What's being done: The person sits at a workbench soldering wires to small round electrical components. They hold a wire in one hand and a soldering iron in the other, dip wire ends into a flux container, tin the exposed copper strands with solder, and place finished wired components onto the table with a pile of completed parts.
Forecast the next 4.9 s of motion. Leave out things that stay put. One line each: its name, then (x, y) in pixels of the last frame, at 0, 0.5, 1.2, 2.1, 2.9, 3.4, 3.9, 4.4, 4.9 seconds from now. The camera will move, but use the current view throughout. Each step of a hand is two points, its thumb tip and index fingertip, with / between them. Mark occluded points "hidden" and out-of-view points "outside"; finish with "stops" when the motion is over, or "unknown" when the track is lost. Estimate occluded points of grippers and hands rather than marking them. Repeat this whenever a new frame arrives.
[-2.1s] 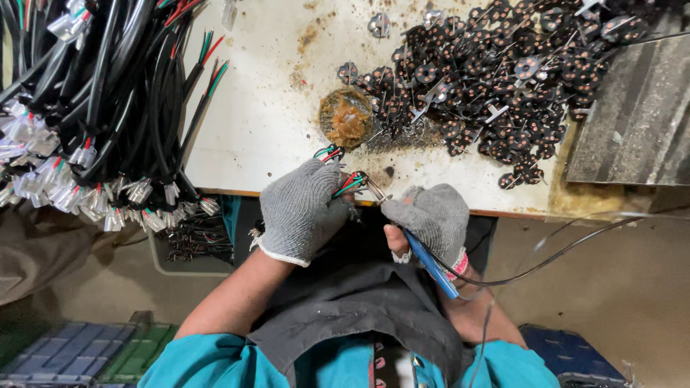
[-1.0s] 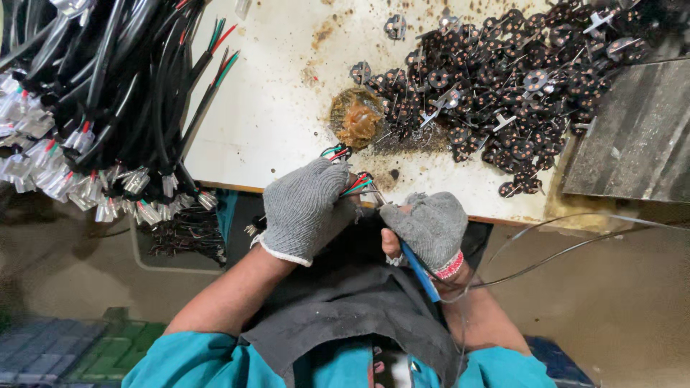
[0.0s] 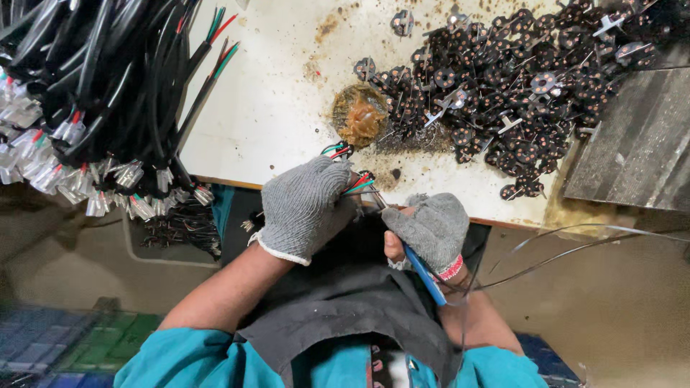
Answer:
blue-handled soldering iron: (409, 249) (406, 250) (485, 237) (434, 210) (410, 222) (436, 218) (427, 208) (427, 212) (416, 237)
bunch of cables with red and green wires: (336, 178) (336, 178) (337, 181) (337, 188) (337, 184) (337, 189) (339, 185) (335, 188) (336, 197)
small round black component: (367, 178) (365, 179) (366, 183) (368, 190) (368, 186) (367, 189) (368, 186) (367, 193) (370, 208)
small round black component: hidden hidden hidden (401, 174) (399, 176) (399, 180) (385, 179) (390, 186) (393, 185)
left hand: (353, 196)/(345, 185) (353, 194)/(345, 183) (355, 196)/(344, 193) (358, 203)/(346, 194) (358, 198)/(346, 192) (360, 201)/(345, 191) (358, 200)/(344, 193) (359, 201)/(346, 190) (353, 221)/(347, 206)
right hand: (384, 231)/(384, 218) (382, 231)/(383, 218) (452, 209)/(464, 200) (410, 187)/(423, 176) (391, 216)/(401, 203) (403, 199)/(418, 184) (386, 189)/(404, 185) (386, 196)/(403, 184) (365, 226)/(383, 207)

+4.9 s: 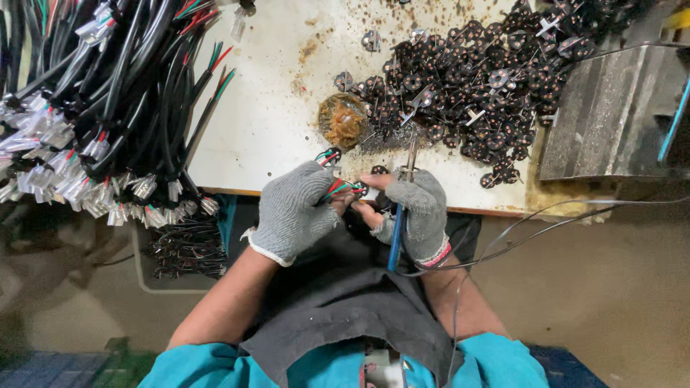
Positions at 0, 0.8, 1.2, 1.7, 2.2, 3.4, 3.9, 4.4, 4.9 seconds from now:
blue-handled soldering iron: (402, 208) (432, 254) (442, 261) (467, 242) (440, 239) (436, 195) (412, 192) (392, 208) (428, 224)
bunch of cables with red and green wires: (328, 181) (346, 218) (351, 233) (346, 225) (342, 217) (293, 139) (298, 128) (287, 143) (330, 177)
small round black component: (359, 189) (350, 191) (368, 218) (362, 210) (355, 196) (299, 123) (306, 109) (293, 124) (341, 166)
small round black component: (379, 171) (379, 171) (379, 171) (379, 171) (379, 171) (379, 171) (378, 177) (358, 187) (357, 188)
left hand: (346, 201)/(338, 188) (360, 258)/(359, 226) (356, 267)/(364, 244) (366, 245)/(357, 242) (369, 239)/(363, 232) (322, 150)/(309, 149) (327, 137)/(315, 136) (320, 156)/(307, 155) (352, 196)/(338, 187)
right hand: (356, 204)/(369, 182) (365, 261)/(380, 237) (380, 253)/(383, 246) (395, 241)/(407, 235) (381, 234)/(386, 231) (413, 169)/(412, 160) (386, 186)/(391, 182) (352, 197)/(371, 190) (402, 235)/(407, 195)

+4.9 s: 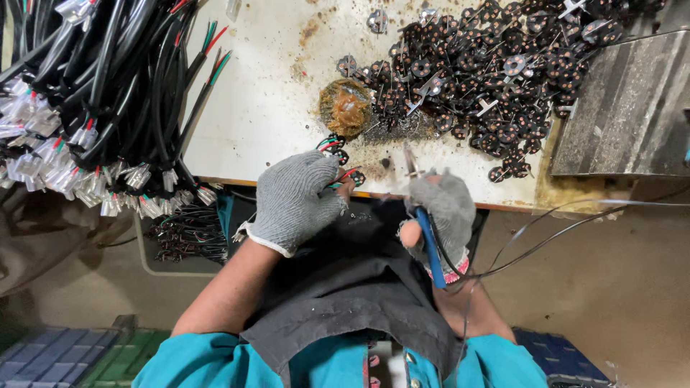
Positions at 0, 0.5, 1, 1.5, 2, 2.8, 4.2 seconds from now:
blue-handled soldering iron: (424, 219) (417, 234) (410, 233) (410, 233) (416, 236) (408, 239) (411, 194)
right hand: (397, 230)/(405, 189) (392, 221)/(396, 208) (385, 218)/(384, 203) (388, 216)/(388, 210) (395, 225)/(394, 210) (384, 226)/(386, 231) (382, 184)/(380, 174)

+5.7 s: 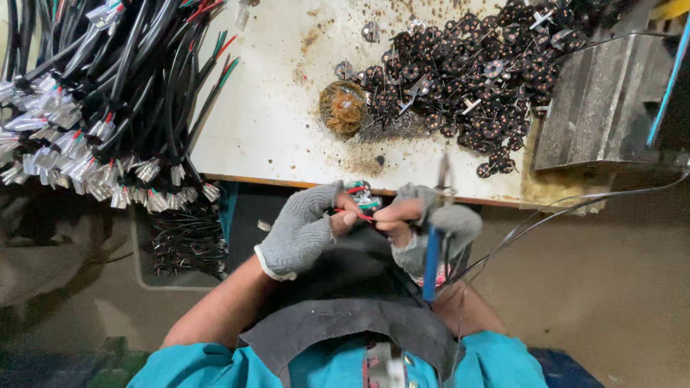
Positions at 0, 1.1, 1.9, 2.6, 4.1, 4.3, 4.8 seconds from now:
blue-handled soldering iron: (437, 230) (419, 225) (444, 152) (440, 154) (385, 193) (390, 185) (385, 177)
bunch of cables with red and green wires: (343, 206) (334, 202) (292, 112) (291, 106) (327, 166) (324, 159) (327, 153)
small round black component: (371, 203) (353, 189) (309, 99) (306, 91) (336, 157) (333, 149) (334, 141)
small round black component: hidden hidden hidden hidden (357, 178) (353, 164) (355, 162)
left hand: (353, 218)/(355, 219) (357, 224)/(346, 217) (316, 120)/(303, 120) (320, 116)/(308, 116) (340, 192)/(334, 184) (339, 175)/(331, 170) (344, 172)/(338, 167)
right hand: (376, 213)/(382, 213) (368, 222)/(374, 218) (398, 139)/(436, 129) (397, 140)/(420, 136) (360, 183)/(356, 170) (360, 179)/(359, 154) (350, 179)/(362, 154)

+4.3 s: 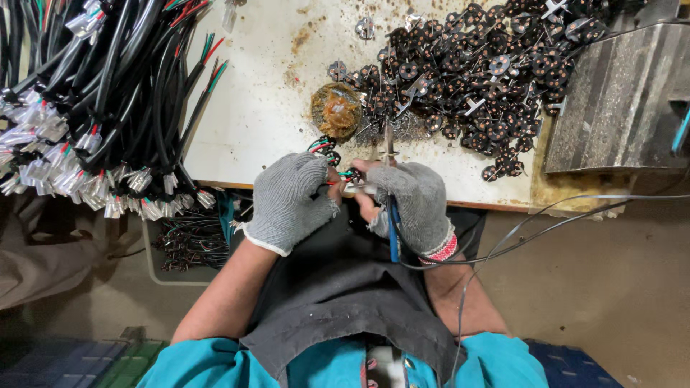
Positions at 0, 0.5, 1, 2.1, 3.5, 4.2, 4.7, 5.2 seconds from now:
blue-handled soldering iron: (391, 197) (386, 188) (390, 195) (396, 236) (401, 240) (415, 226) (410, 236) (413, 235)
bunch of cables with red and green wires: (322, 169) (325, 163) (326, 167) (321, 155) (321, 158) (324, 162) stops
small round black component: (332, 158) (332, 151) (334, 154) (331, 142) (332, 145) (334, 148) stops
left hand: (338, 186)/(330, 181) (344, 182)/(336, 178) (349, 181)/(338, 178) (346, 171)/(332, 174) (349, 173)/(332, 178) (349, 174)/(335, 181) stops
right hand: (360, 190)/(358, 165) (350, 189)/(363, 164) (353, 201)/(366, 172) (379, 223)/(373, 216) (385, 225)/(375, 212) (389, 208)/(392, 194) (383, 221)/(385, 208) (387, 219)/(387, 209)

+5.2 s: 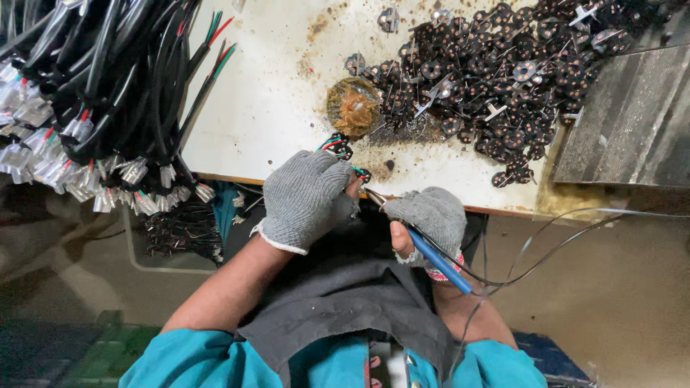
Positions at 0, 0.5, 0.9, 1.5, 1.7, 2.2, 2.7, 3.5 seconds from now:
blue-handled soldering iron: (416, 239) (425, 244) (440, 216) (441, 171) (459, 189) (444, 196) (408, 200) (447, 250)
bunch of cables with red and green wires: (333, 165) (335, 165) (337, 164) (335, 167) (338, 168) (340, 173) (339, 173) (397, 236)
small round black component: (363, 175) (365, 175) (365, 174) (364, 178) (368, 179) (370, 183) (369, 183) (404, 216)
small round black component: hidden hidden hidden (424, 155) (406, 172) (406, 177) (402, 164) hidden
left hand: (356, 179)/(342, 184) (359, 180)/(344, 185) (361, 181)/(345, 184) (358, 182)/(344, 186) (361, 182)/(347, 185) (361, 186)/(349, 188) (362, 188)/(350, 190) (394, 260)/(404, 247)
right hand: (392, 222)/(392, 211) (404, 228)/(401, 217) (405, 212)/(421, 186) (402, 139)/(413, 136) (417, 170)/(439, 167) (407, 181)/(439, 165) (398, 185)/(393, 171) (401, 274)/(421, 227)

